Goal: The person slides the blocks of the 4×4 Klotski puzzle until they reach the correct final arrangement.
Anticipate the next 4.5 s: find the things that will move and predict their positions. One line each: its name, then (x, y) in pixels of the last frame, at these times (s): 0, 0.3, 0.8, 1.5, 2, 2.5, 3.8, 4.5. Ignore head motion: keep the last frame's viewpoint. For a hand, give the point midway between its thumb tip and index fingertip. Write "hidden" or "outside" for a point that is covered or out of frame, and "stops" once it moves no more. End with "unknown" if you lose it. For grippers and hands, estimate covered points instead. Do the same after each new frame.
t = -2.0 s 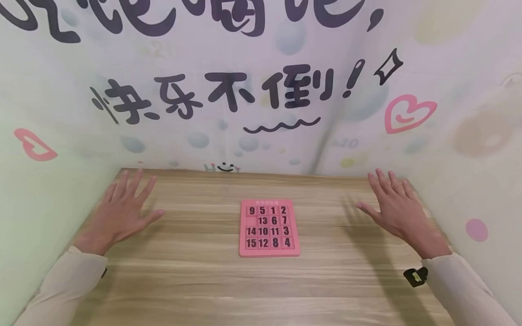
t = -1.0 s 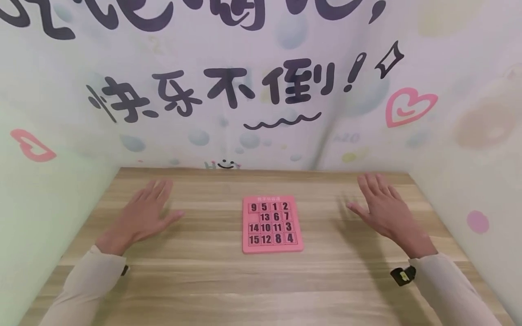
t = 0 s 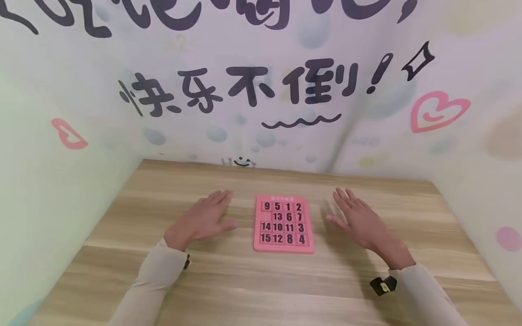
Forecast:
pink number 13 tile: (277, 216) (277, 216) (277, 216) (277, 216) (278, 217) (276, 216) (267, 216) (267, 216)
left hand: (235, 206) (247, 211) (256, 219) (261, 223) (261, 222) unknown
right hand: (331, 203) (322, 205) (301, 210) (280, 225) (275, 227) (272, 228) (273, 222) (286, 225)

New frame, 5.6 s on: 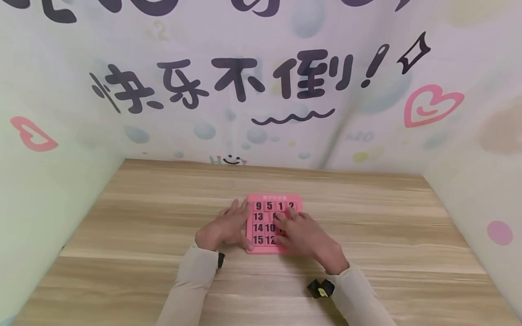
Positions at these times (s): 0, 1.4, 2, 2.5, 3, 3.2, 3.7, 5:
pink number 7 tile: hidden (293, 216) (291, 217) (282, 217) stops
pink number 3 tile: hidden (294, 228) (294, 228) (294, 228) (294, 227) (294, 227) (294, 226) (293, 217)
right hand: (272, 228) (287, 224) (283, 225) (275, 225) (288, 234) (295, 238) (294, 233) (291, 226)

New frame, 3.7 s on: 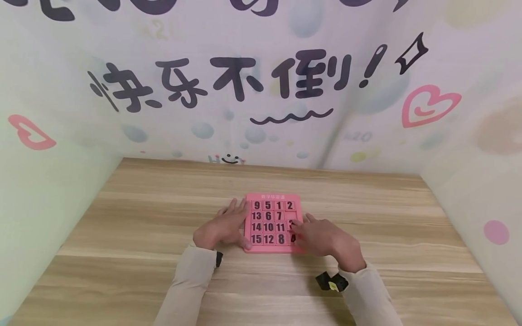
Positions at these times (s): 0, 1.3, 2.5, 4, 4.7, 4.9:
pink number 4 tile: (294, 239) (294, 239) (293, 231) (292, 226) stops
pink number 8 tile: (281, 239) (281, 239) (281, 239) (288, 239) (293, 238) (294, 240)
right hand: (292, 232) (289, 225) (299, 244) (286, 254) (290, 250) (284, 242)

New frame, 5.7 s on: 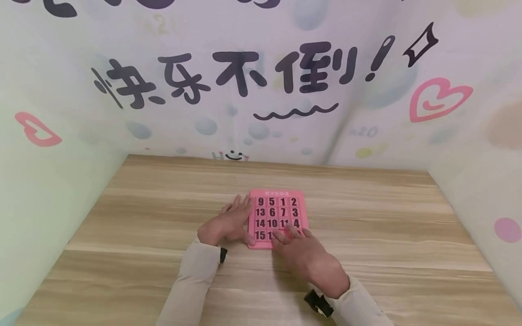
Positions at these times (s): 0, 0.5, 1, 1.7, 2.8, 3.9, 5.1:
right hand: (277, 247) (282, 247) (286, 250) (264, 244) (273, 248) (255, 236) (255, 241)

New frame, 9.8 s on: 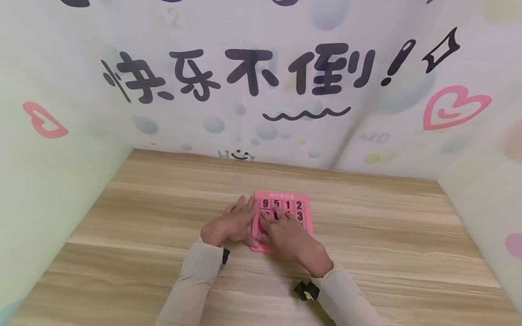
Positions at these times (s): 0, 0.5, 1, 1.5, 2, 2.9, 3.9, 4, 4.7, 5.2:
pink number 13 tile: (265, 216) (265, 220) (265, 224) stops
pink number 9 tile: (265, 204) (265, 204) (265, 204) (265, 204) (265, 204) (265, 203) (266, 206) (266, 207) (266, 211) (266, 215)
right hand: (257, 227) (257, 229) (256, 233) (257, 232) (261, 218) (259, 214) (258, 216) (258, 217) (259, 221) (260, 223)

